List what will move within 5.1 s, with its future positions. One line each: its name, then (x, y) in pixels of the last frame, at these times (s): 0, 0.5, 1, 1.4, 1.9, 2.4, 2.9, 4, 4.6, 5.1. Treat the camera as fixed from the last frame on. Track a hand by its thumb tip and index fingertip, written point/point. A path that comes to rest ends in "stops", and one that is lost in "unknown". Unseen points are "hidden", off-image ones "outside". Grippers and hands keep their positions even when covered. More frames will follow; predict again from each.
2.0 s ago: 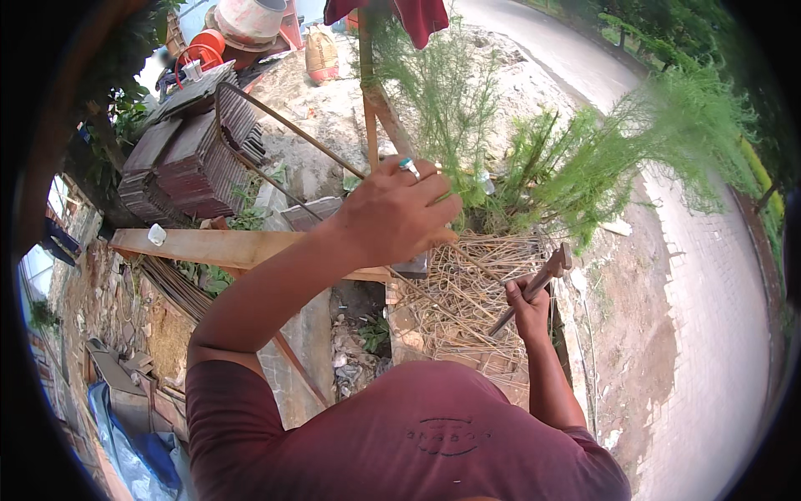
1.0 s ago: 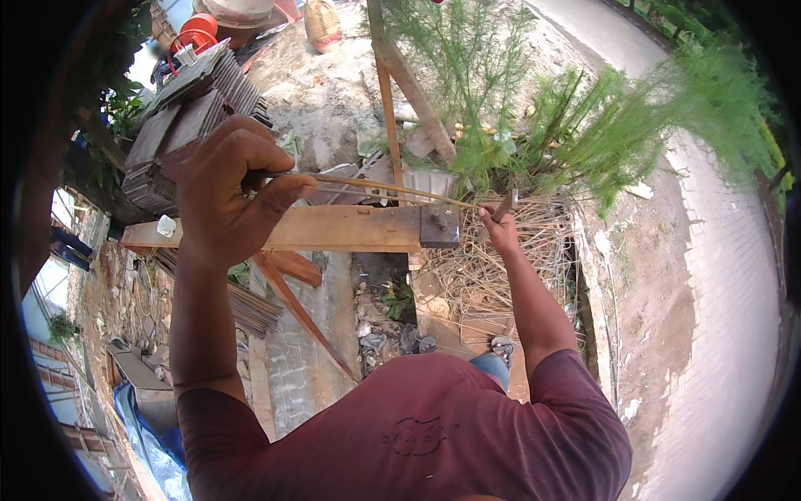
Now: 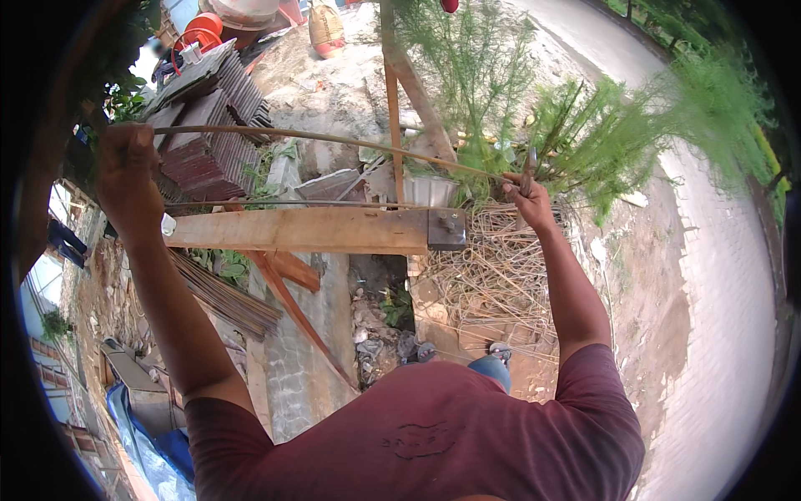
thin bent steel rebar: (332, 139) (343, 159) (358, 273) (355, 251) (327, 182) (380, 219) (363, 217) (382, 228) (386, 235) (383, 237)
metal rebar bending wrench: (528, 173) (523, 188) (486, 272) (496, 233) (531, 193) (510, 209) (499, 216) (527, 189) (513, 193) (487, 189)
left hand: (158, 127)/(151, 140) (188, 147)/(182, 151) (268, 287)/(240, 276) (239, 281)/(224, 279) (166, 195)/(168, 204) (285, 212)/(282, 219) (300, 235)/(284, 224) (299, 224)/(275, 219) (299, 223)/(277, 221) unknown
right hand: (504, 188)/(504, 176) (506, 195)/(509, 196) (470, 273)/(472, 269) (482, 237)/(484, 234) (501, 191)/(504, 188) (504, 229)/(516, 231) (499, 235)/(512, 237) (528, 196)/(537, 187) (515, 178)/(523, 173) (480, 171)/(489, 163)

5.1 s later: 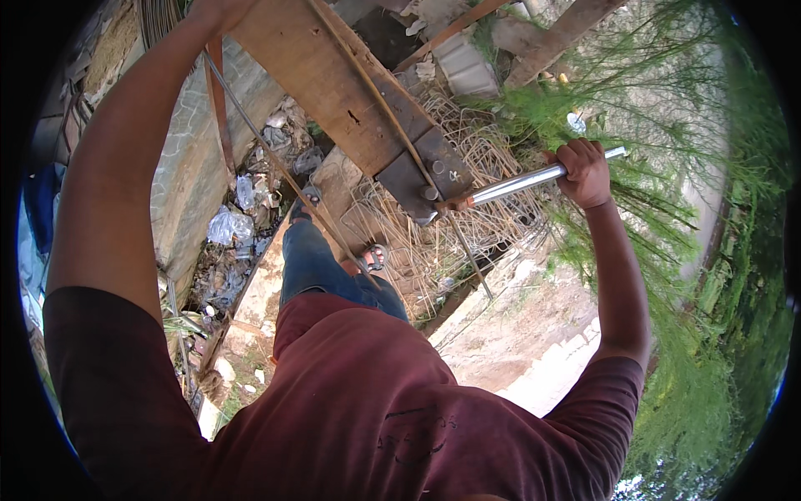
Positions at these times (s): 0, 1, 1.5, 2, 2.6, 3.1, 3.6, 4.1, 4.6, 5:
metal rebar bending wrench: (528, 179) (504, 222) (471, 261) (482, 251) (467, 254) (465, 252) (478, 257) (475, 257) (457, 260) (441, 266)
right hand: (549, 155)/(567, 165) (573, 236)/(578, 249) (512, 311)/(513, 326) (537, 289)/(541, 306) (504, 304)/(506, 312) (504, 294)/(506, 310) (521, 300)/(526, 318) (520, 307)/(524, 319) (490, 314)/(492, 321) (456, 325)/(458, 331)

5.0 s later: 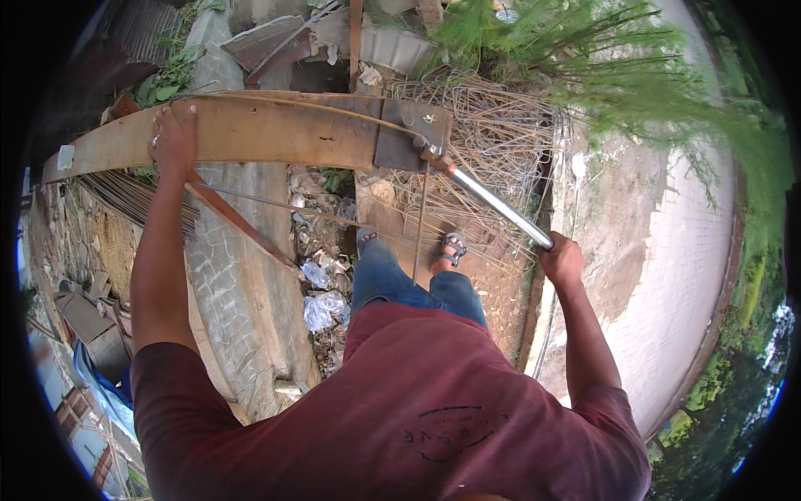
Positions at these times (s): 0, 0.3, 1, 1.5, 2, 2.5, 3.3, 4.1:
thin bent steel rebar: (313, 106) (312, 102) (316, 97) (314, 104) (309, 103) (312, 97) (293, 87) (255, 26)
metal rebar bending wrench: (494, 203) (485, 212) (498, 196) (512, 153) (503, 150) (491, 168) (440, 148) (601, 2)
left hand: (191, 110)/(163, 107) (194, 110)/(164, 107) (203, 111)/(174, 103) (198, 124)/(174, 106) (196, 122)/(172, 106) (197, 123)/(174, 104) (146, 155)/(141, 150) (119, 71)/(125, 77)
right hand: (543, 242)/(548, 246) (532, 269)/(536, 271) (559, 250)/(564, 253) (585, 161)/(587, 163) (570, 158)/(571, 158) (500, 237)/(512, 250) (436, 235)/(440, 232) (533, 127)/(535, 130)

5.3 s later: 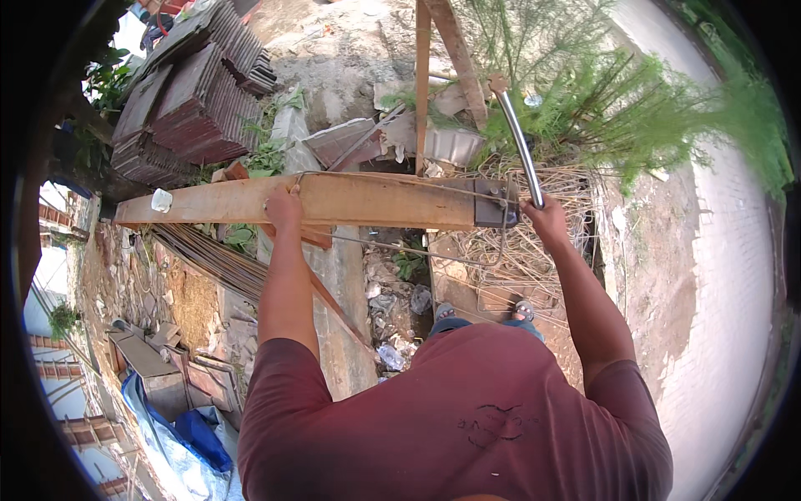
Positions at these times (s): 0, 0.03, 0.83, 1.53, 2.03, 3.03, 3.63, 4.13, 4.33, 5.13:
thin bent steel rebar: (407, 180) (407, 180) (405, 189) (404, 192) (407, 192) (402, 189) (404, 179) (420, 174) (422, 179) (440, 304)
metal rebar bending wrench: (521, 145) (519, 144) (575, 175) (549, 159) (549, 168) (568, 211) (536, 258) (569, 215) (585, 209) (598, 268)
left hand: (293, 186)/(283, 190) (292, 186)/(282, 189) (293, 180)/(275, 192) (286, 181)/(268, 198) (278, 184)/(264, 194) (276, 185)/(263, 193) (290, 180)/(281, 190) (423, 252)/(417, 233) (433, 250)/(430, 241) (406, 234)/(403, 246)
right hand: (523, 199)/(531, 202) (523, 199)/(530, 202) (590, 152)/(602, 151) (551, 119)/(559, 117) (565, 119)/(566, 115) (606, 187)/(615, 192) (570, 306)/(577, 310) (585, 257)/(592, 266) (593, 250)/(600, 263) (604, 307)/(608, 310)

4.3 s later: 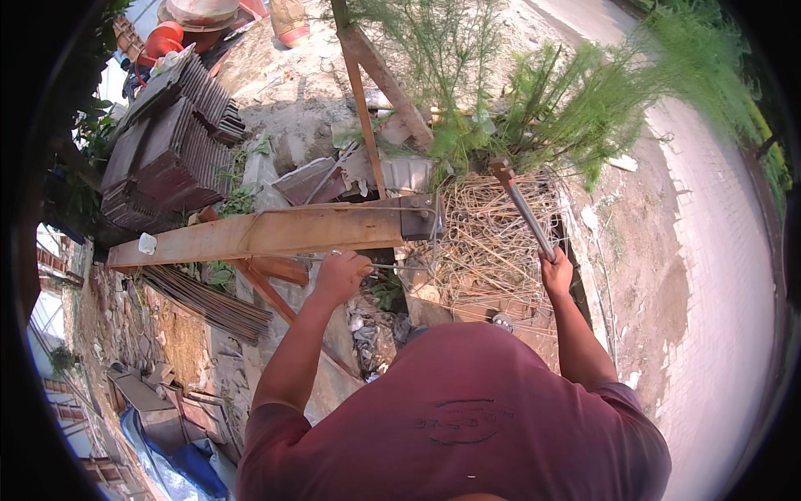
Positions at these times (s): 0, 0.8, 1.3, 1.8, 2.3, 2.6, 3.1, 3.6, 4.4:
thin bent steel rebar: (350, 209) (391, 324) (392, 331) (398, 316) (400, 320) (399, 319) (405, 328) (412, 321) (397, 333)
metal rebar bending wrench: (526, 213) (562, 271) (511, 255) (515, 239) (511, 240) (497, 250) (502, 200) (464, 167) (475, 195)
left hand: (367, 271)/(364, 264) (349, 261)/(350, 273) (350, 259)/(351, 269) (351, 259)/(353, 271) (351, 259)/(352, 270) (351, 255)/(353, 267) (355, 262)/(356, 271) (357, 266)/(360, 277) (351, 263)/(356, 276)
right hand: (540, 251)/(552, 263) (575, 308)/(581, 311) (555, 289)/(566, 287) (561, 261)/(574, 258) (560, 274)/(570, 284) (534, 271)/(546, 289) (521, 201)/(530, 195) (478, 147)/(474, 145) (527, 170)/(528, 166)

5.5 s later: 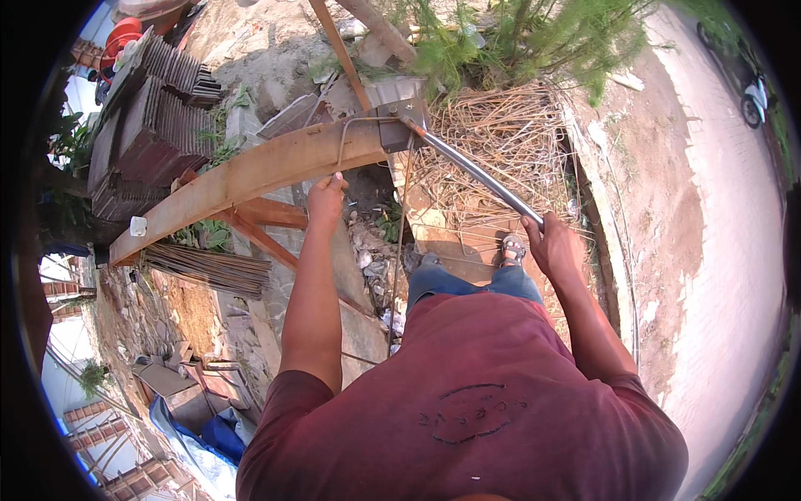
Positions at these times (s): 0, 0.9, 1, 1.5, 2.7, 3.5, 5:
thin bent steel rebar: (399, 250) (477, 241) (497, 252) hidden hidden hidden hidden
metal rebar bending wrench: (476, 172) (612, 321) (617, 328) (620, 281) (585, 130) (497, 221) (560, 269)
left hand: (340, 172)/(347, 185) (473, 250)/(464, 252) (491, 260)/(482, 261) (540, 118)/(532, 98) (437, 394)/(425, 392) (333, 318)/(328, 315) (391, 343)/(385, 341)
right hand: (530, 215)/(552, 228) (613, 306)/(615, 309) (618, 348)/(619, 349) (625, 313)/(629, 328) (581, 157)/(584, 167) (528, 241)/(540, 235) (575, 297)/(583, 301)

